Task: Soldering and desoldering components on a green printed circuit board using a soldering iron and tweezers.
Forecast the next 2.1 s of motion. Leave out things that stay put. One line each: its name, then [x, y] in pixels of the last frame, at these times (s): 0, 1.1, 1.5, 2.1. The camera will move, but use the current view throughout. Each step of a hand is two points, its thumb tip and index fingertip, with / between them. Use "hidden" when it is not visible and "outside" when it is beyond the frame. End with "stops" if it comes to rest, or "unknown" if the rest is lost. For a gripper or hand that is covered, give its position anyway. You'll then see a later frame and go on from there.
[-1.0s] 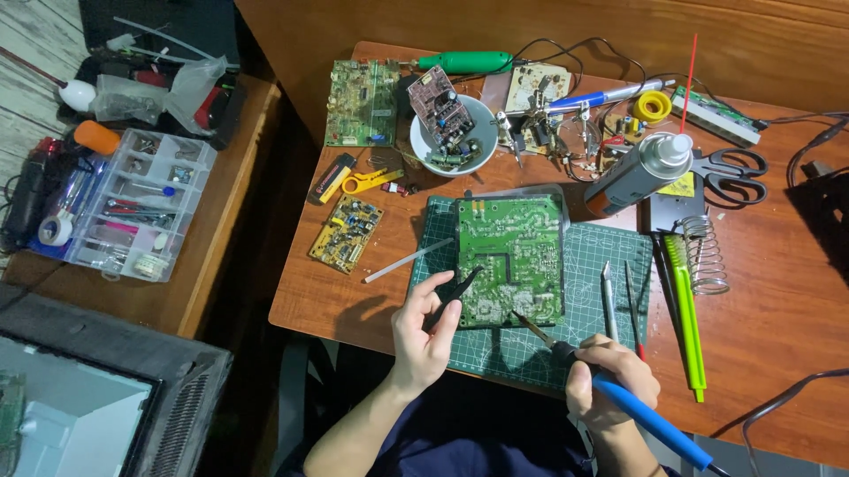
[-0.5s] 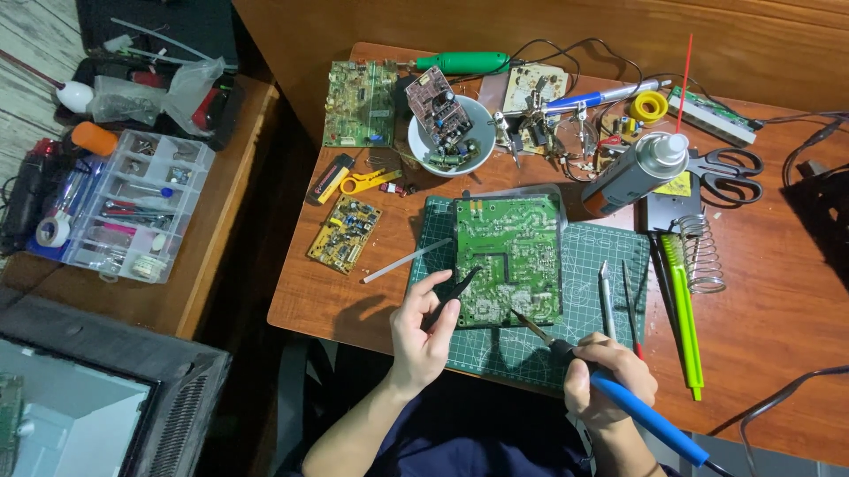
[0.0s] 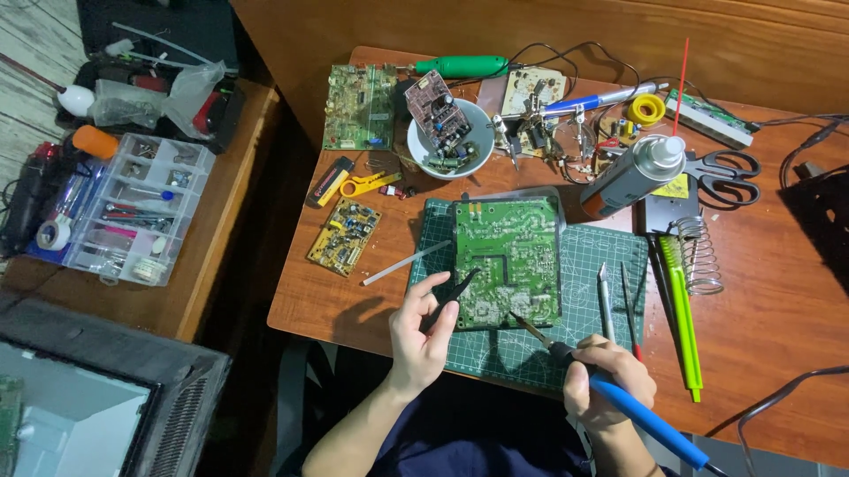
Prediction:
right hand: [577, 361]/[578, 355] [586, 375]/[586, 371] [579, 375]/[577, 371] [572, 368]/[571, 369]

